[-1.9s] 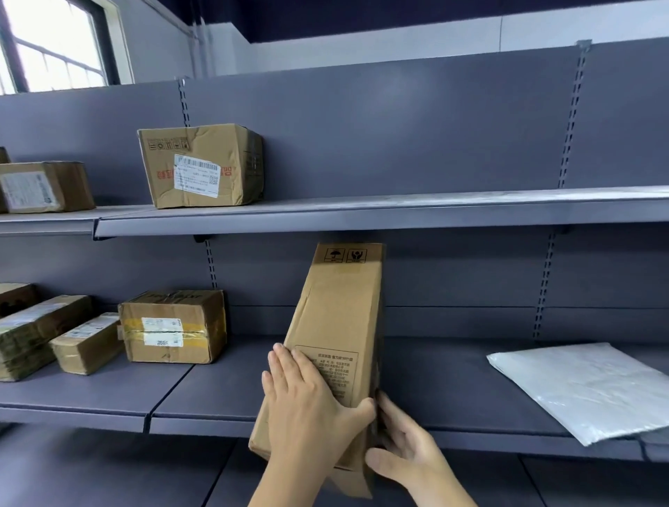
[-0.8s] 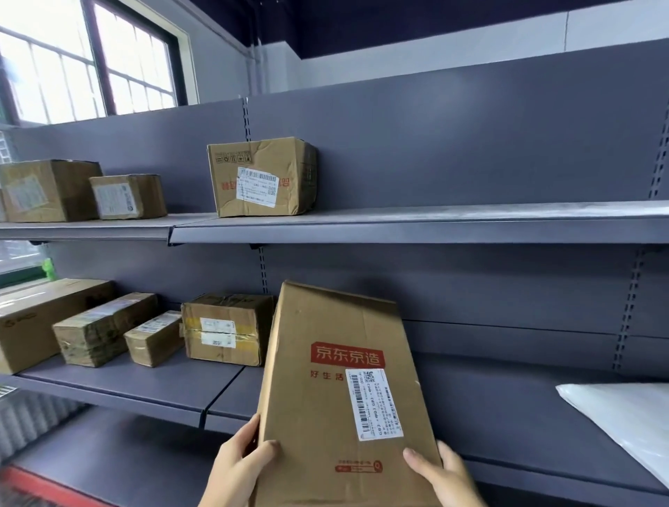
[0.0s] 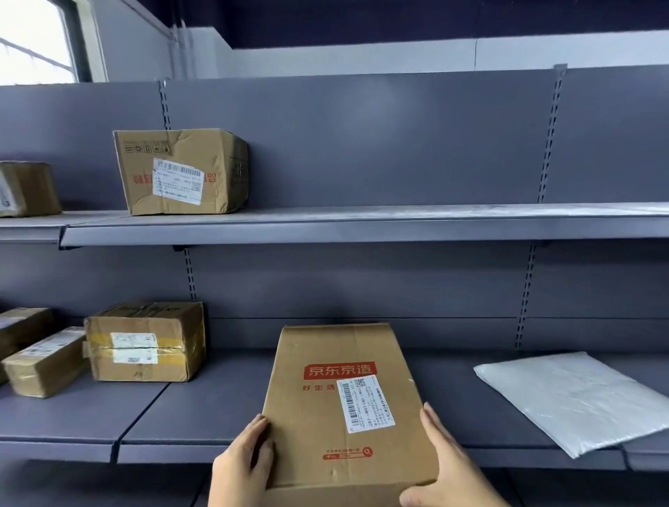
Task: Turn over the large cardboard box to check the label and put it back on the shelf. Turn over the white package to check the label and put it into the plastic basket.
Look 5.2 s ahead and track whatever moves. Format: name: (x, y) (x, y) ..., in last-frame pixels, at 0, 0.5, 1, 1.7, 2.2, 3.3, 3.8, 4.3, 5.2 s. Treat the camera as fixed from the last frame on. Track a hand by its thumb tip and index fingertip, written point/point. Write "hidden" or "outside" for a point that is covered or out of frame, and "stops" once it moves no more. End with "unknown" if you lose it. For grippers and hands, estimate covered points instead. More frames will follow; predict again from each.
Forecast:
large cardboard box with red logo: (348, 416) (336, 408) (328, 387) (321, 385) (321, 384) (297, 380) stops
white padded mailer package: (575, 397) (575, 397) (575, 397) (575, 397) (575, 397) (575, 397) (593, 396) (593, 431) (567, 391)
left hand: (275, 438)/(266, 413) (306, 453)/(283, 381) (303, 426)/(289, 361) (294, 417)/(281, 354) (320, 411)/(306, 356) (590, 450)/(576, 409) (554, 426)/(533, 390) (543, 441)/(529, 405) (509, 403)/(464, 362)
right hand: (392, 486)/(424, 386) (368, 460)/(378, 376) (354, 424)/(357, 351) (341, 419)/(348, 351) (347, 428)/(362, 361) (654, 456)/(653, 400) (584, 439)/(584, 379) outside/(595, 454) (666, 369)/(641, 359)

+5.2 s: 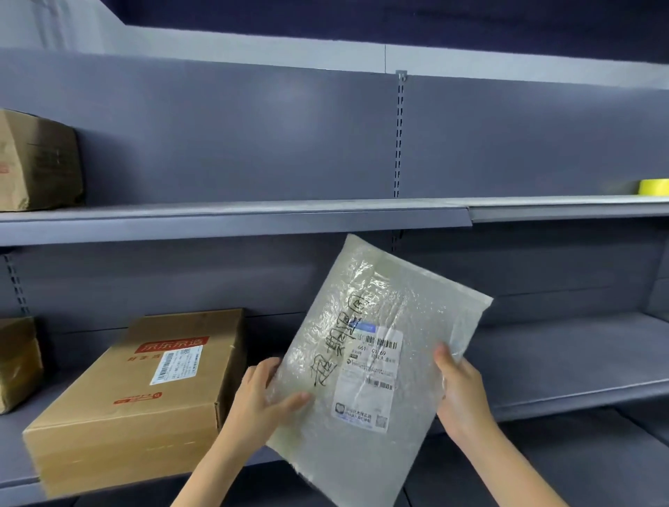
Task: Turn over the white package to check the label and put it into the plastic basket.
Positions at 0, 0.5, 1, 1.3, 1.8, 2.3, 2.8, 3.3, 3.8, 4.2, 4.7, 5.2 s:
white padded mailer package: (371, 371) (365, 392) (342, 410) (311, 419) outside outside outside outside outside outside outside outside
left hand: (313, 390)/(286, 354) (328, 420)/(294, 403) (297, 445)/(276, 431) (257, 480)/(241, 459) outside outside unknown
right hand: (435, 342)/(421, 335) (428, 358)/(415, 356) (361, 465)/(371, 452) (319, 506)/(335, 464) outside outside unknown

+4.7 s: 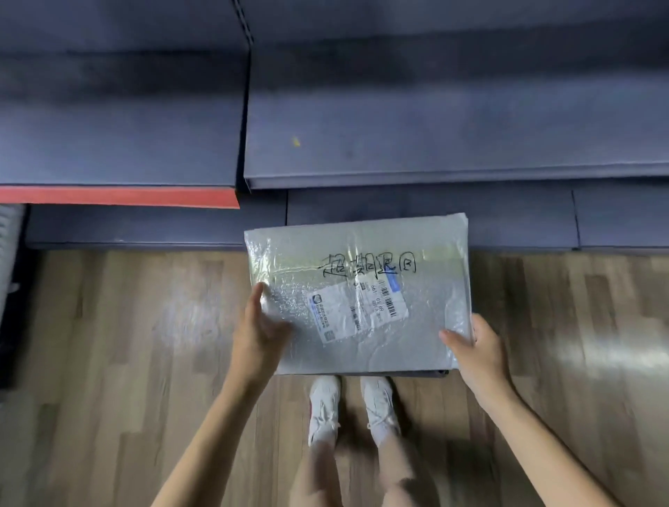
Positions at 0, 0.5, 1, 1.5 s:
white padded mailer package: (361, 296) (343, 304) (342, 289) (336, 288)
left hand: (287, 324)/(266, 282) (303, 319)/(291, 294) (306, 310)/(291, 282) (323, 312)/(314, 278)
right hand: (440, 331)/(444, 320) (398, 328)/(401, 320) (385, 315)/(403, 285) (364, 313)/(381, 277)

